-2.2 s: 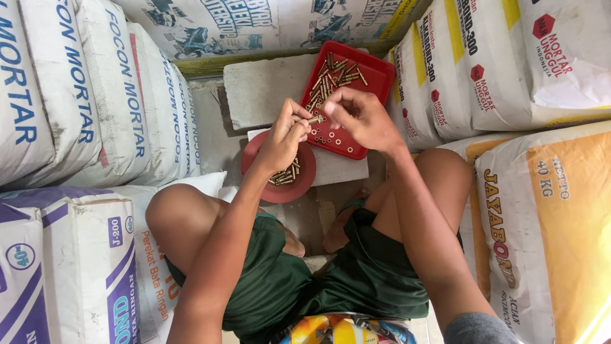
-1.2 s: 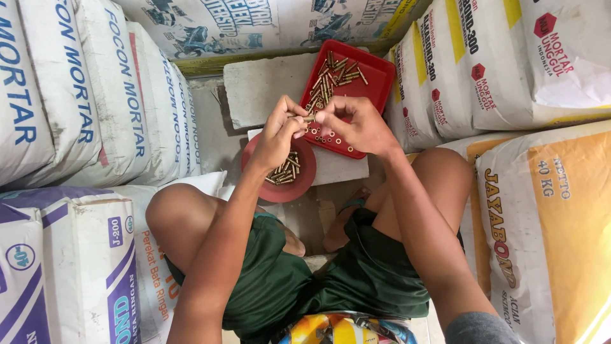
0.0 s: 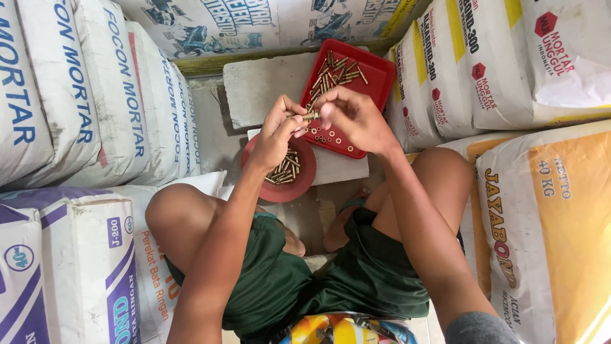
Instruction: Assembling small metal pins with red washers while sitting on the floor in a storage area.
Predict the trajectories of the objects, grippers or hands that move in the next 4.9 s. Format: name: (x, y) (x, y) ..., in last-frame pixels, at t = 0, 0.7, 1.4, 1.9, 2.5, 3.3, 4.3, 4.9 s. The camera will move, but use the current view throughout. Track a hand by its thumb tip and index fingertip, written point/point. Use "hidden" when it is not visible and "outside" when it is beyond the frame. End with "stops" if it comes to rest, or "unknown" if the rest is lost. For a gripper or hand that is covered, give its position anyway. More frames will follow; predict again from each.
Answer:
brass anchor bolt with nut: (309, 116) (310, 115) (304, 117) (309, 111) (301, 114) (303, 117) (299, 122) (292, 132)
left hand: (301, 117)/(303, 112) (300, 117)/(302, 112) (302, 119)/(306, 112) (298, 108)/(305, 121) (303, 119)/(305, 118) (301, 123)/(304, 116) (299, 129)/(299, 121) (285, 134)/(290, 136)
right hand: (325, 108)/(317, 111) (324, 109)/(323, 110) (322, 112)/(324, 123) (321, 113)/(322, 109) (321, 110)/(318, 121) (319, 108)/(325, 131) (313, 113)/(327, 141) (306, 130)/(302, 140)

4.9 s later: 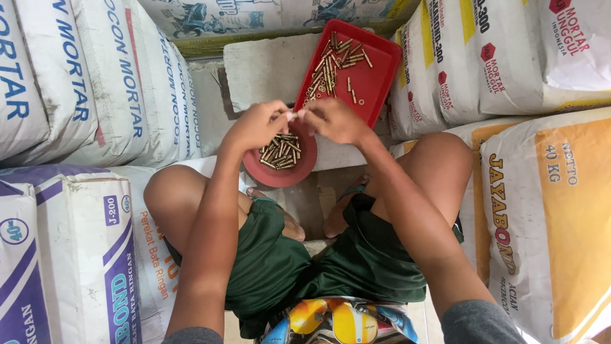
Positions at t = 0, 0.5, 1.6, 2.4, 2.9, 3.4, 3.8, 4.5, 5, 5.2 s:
brass threaded pin: hidden hidden hidden (296, 86) (302, 89) (309, 50) (302, 69) (302, 73) (301, 67) (301, 66)
brass tube sleeve: hidden hidden hidden (340, 92) (340, 92) (333, 18) (324, 54) (314, 67) (314, 58) (311, 63)
left hand: (285, 117)/(290, 120) (295, 120)/(295, 119) (313, 115)/(317, 111) (297, 85)/(300, 88) (309, 88)/(313, 77) (297, 59)/(302, 54) (290, 74)/(294, 69) (290, 77)/(292, 72) (296, 78)/(300, 60) (292, 74)/(294, 60)
right hand: (306, 113)/(302, 124) (322, 100)/(323, 97) (340, 98)/(341, 100) (333, 96)/(344, 85) (337, 97)/(339, 89) (341, 18)/(341, 4) (334, 58)/(332, 40) (317, 71)/(319, 55) (324, 64)/(324, 41) (312, 70)/(315, 56)

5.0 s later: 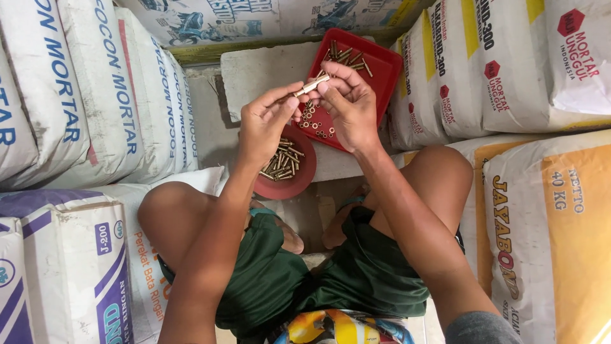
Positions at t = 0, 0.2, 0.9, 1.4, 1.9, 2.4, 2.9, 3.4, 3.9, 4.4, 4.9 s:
brass threaded pin: (302, 92) (302, 90) (308, 107) (309, 120) (309, 121) (310, 121) (309, 121) (308, 119) (308, 120) (308, 118) (308, 109)
brass tube sleeve: (315, 83) (312, 87) (313, 106) (313, 121) (313, 121) (314, 121) (313, 122) (313, 119) (312, 120) (313, 118) (312, 109)
left hand: (296, 104)/(300, 85) (292, 98)/(294, 84) (300, 110)/(301, 104) (307, 123)/(306, 119) (304, 123)/(306, 120) (304, 123)/(306, 120) (303, 123)/(305, 119) (303, 123)/(305, 118) (303, 123)/(304, 118) (303, 120)/(305, 116) (299, 113)/(300, 110)
right hand: (325, 89)/(325, 65) (313, 93)/(315, 79) (338, 113)/(340, 113) (334, 130)/(335, 126) (332, 129)/(335, 121) (331, 127)/(332, 125) (336, 104)/(333, 102) (321, 135)/(325, 133) (326, 129)/(328, 128) (322, 132)/(326, 130) (336, 81)/(333, 88)

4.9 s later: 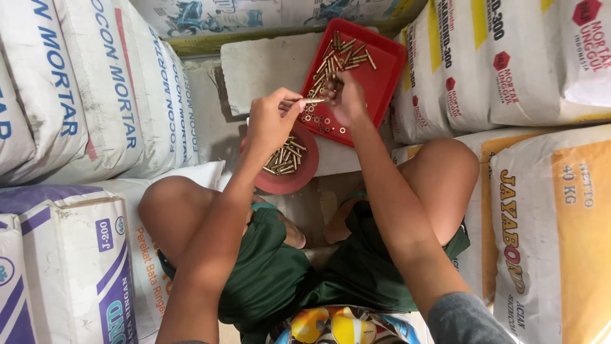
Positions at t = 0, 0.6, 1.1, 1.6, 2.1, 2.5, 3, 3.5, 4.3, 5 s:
brass threaded pin: (310, 100) (310, 102) (311, 89) (309, 89) (310, 89) (311, 89) (312, 89) (314, 90) (321, 94) (319, 94)
brass tube sleeve: (314, 100) (315, 101) (314, 87) (312, 87) (313, 87) (313, 86) (315, 87) (317, 88) (323, 92) (321, 92)
small brass washer: (331, 88) (348, 90) (329, 77) (322, 81) (320, 82) (318, 80) (323, 83) (324, 83) (330, 87) (327, 88)
small metal nut: hidden hidden hidden hidden hidden hidden hidden (334, 72) (335, 86) (331, 86)
right hand: (338, 72)/(335, 79) (356, 95)/(340, 79) (344, 79)/(334, 72) (338, 84)/(324, 73) (333, 87)/(321, 66) (338, 86)/(330, 55) (344, 93)/(327, 83) (351, 76)/(354, 51) (344, 78)/(342, 59) (336, 82)/(335, 70)

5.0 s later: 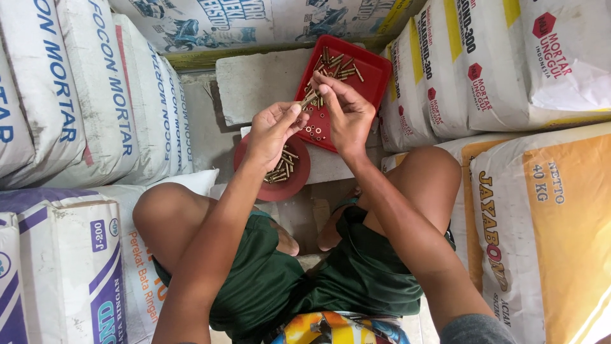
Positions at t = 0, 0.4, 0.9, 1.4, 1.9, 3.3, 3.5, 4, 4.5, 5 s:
right hand: (322, 87)/(321, 76) (320, 91)/(311, 74) (316, 94)/(317, 85) (320, 91)/(320, 86) (318, 90)/(318, 77) (320, 95)/(322, 87) (320, 95)/(323, 90) (320, 101)/(327, 91) (333, 92)/(329, 66) (330, 102)/(326, 85)

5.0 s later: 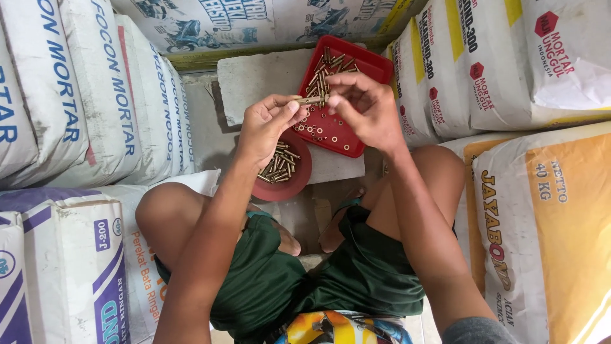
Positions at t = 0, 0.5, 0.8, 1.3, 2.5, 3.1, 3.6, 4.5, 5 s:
right hand: (333, 101)/(329, 84) (324, 99)/(327, 100) (324, 98)/(321, 87) (327, 102)/(327, 84) (335, 88)/(326, 113) (321, 105)/(314, 96) (326, 113)/(317, 99) (326, 105)/(324, 88) (325, 100)/(325, 99)

